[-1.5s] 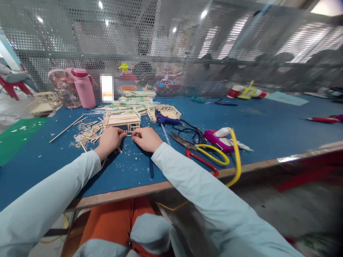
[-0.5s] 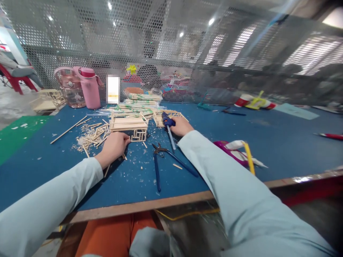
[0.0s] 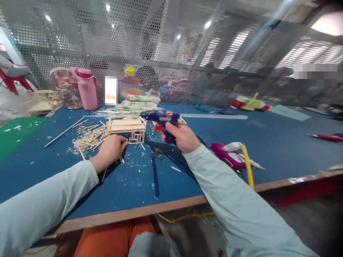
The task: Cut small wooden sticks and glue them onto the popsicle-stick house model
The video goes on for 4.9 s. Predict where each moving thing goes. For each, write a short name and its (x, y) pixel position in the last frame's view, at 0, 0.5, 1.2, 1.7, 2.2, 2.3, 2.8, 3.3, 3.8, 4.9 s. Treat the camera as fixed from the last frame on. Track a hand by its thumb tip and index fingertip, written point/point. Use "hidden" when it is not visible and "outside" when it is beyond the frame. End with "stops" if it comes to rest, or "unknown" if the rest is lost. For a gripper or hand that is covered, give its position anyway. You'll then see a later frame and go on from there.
blue hot glue gun: (162, 119) (156, 126) (146, 137) (146, 136) (146, 136) (146, 136) (145, 136) (150, 133) (153, 130) (153, 131)
thin wooden stick: (131, 143) (127, 143) (116, 143) (118, 143) (118, 143) (118, 144) (120, 142) (127, 142) (129, 142) (129, 143)
left hand: (128, 142)/(126, 147) (122, 138)/(122, 143) (105, 128)/(107, 134) (112, 132)/(115, 135) (114, 135)/(115, 132) (115, 136)/(114, 131) (117, 138)/(116, 141) (120, 141)/(120, 138) (124, 136)/(126, 138) (124, 138)/(126, 139)
right hand: (165, 122)/(158, 127) (156, 130)/(149, 136) (146, 140)/(143, 144) (146, 140)/(145, 145) (147, 140)/(146, 144) (147, 139)/(146, 144) (147, 140)/(146, 143) (151, 136)/(152, 145) (154, 133)/(155, 142) (154, 133)/(155, 143)

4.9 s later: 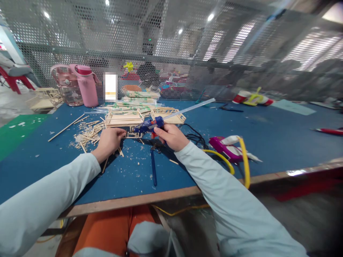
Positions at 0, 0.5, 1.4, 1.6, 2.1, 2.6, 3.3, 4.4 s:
blue hot glue gun: (152, 126) (152, 125) (155, 122) (156, 121) (171, 110) (166, 119) stops
left hand: (125, 134)/(126, 135) (124, 134)/(125, 135) (125, 134)/(125, 134) (123, 135)/(123, 133) (117, 126)/(117, 130) (119, 139)/(123, 133) stops
right hand: (153, 127)/(154, 138) (153, 127)/(154, 137) (155, 124)/(153, 134) (156, 123)/(153, 133) (172, 117)/(172, 109) (138, 131)/(130, 129) (134, 137)/(127, 131) (134, 135)/(127, 129)

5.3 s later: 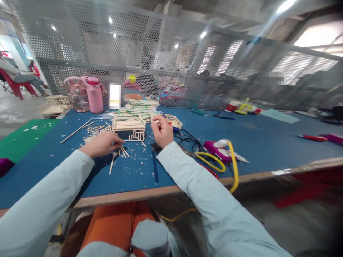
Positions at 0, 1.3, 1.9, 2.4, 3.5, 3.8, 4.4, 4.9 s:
short wooden stick: (123, 148) (126, 134) (133, 133) (129, 133) (130, 135) (130, 135) (117, 125) hidden
left hand: (120, 144)/(123, 145) (121, 137)/(124, 137) (128, 136)/(130, 133) (129, 136)/(129, 137) (129, 137)/(128, 137) (129, 138)/(128, 136) (119, 128)/(119, 125) (141, 146)/(144, 142)
right hand: (153, 122)/(152, 121) (155, 120)/(155, 118) (136, 134)/(133, 134) (148, 124)/(145, 127) (145, 125)/(142, 129) (144, 126)/(141, 129) (142, 128)/(139, 130) (141, 125)/(140, 128)

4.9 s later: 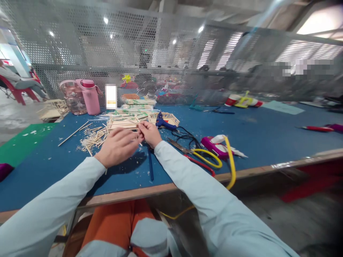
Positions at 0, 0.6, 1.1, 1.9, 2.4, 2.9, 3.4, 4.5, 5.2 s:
red and yellow scissors: (193, 154) (193, 154) (193, 154) (193, 154) (193, 154) (193, 154) (193, 154) (191, 156) (148, 151)
short wooden stick: hidden hidden (127, 133) (123, 133) (124, 133) (127, 134) (127, 133) (118, 129) (134, 140)
left hand: (136, 146)/(139, 141) (145, 162)/(144, 160) (123, 136)/(124, 137) (118, 137)/(120, 136) (119, 136)/(121, 137) (119, 136)/(121, 138) (122, 135)/(120, 138) (119, 131)/(119, 129) (135, 140)/(134, 140)
right hand: (137, 124)/(135, 128) (126, 135)/(125, 138) (129, 132)/(129, 135) (136, 127)/(137, 129) (136, 128)/(136, 130) (132, 135)/(128, 134) (134, 132)/(132, 130) (195, 159)/(190, 149) (140, 153)/(145, 149)

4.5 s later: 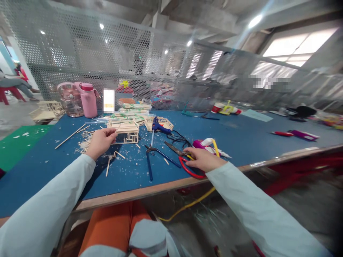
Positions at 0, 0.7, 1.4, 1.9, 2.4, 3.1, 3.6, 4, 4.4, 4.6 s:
red and yellow scissors: (185, 157) (150, 152) (184, 157) (189, 158) stops
blue-handled cutting pliers: (153, 155) (153, 155) (153, 155) (153, 153) (155, 137) (164, 124) (148, 142) (148, 143) (147, 146) (148, 147)
short wooden stick: (117, 132) (134, 143) (129, 136) (133, 140) (141, 144) (145, 143) (136, 140) (136, 140) (137, 139) (139, 138)
left hand: (118, 134)/(118, 132) (135, 143)/(134, 143) (132, 138)/(129, 140) (136, 142)/(134, 144) (141, 151)/(140, 152) (144, 148)/(144, 152) (137, 139)/(137, 141) (138, 140)/(137, 144) (141, 142)/(138, 147) (139, 144)/(139, 153)
right hand: (188, 161)/(184, 151) (140, 155)/(144, 152) (184, 157)/(184, 150) (163, 150)/(165, 152) (166, 143)/(166, 144) (157, 153)/(146, 134) (159, 154)/(147, 141) (158, 154)/(148, 141) (148, 151)/(147, 152) (151, 153)/(148, 151)

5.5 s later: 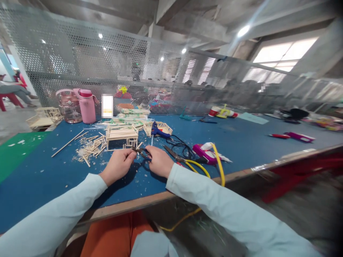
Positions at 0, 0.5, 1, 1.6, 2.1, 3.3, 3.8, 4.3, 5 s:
red and yellow scissors: (187, 163) (187, 163) (187, 163) (187, 163) (187, 163) (187, 163) (187, 163) (185, 163) (158, 158)
blue-handled cutting pliers: (145, 154) (148, 155) (145, 159) (145, 160) (146, 156) (143, 159) (144, 164) (149, 164) hidden
short wooden stick: (139, 146) (140, 145) (137, 150) (137, 152) (114, 135) (136, 154) (123, 143) (129, 139) (131, 135)
left hand: (136, 153)/(133, 163) (138, 151)/(135, 162) (139, 153)/(135, 165) (137, 154)/(135, 164) (114, 137)/(112, 149) (132, 152)/(126, 158) (120, 138)/(123, 147) (129, 136)/(128, 144) (129, 134)/(131, 138)
right hand: (150, 159)/(145, 154) (151, 161)/(145, 161) (150, 164)/(144, 161) (150, 164)/(146, 158) (151, 163)/(150, 156) (148, 162)/(146, 154) (139, 172)/(148, 159) (186, 167)/(182, 156) (145, 165)/(144, 153)

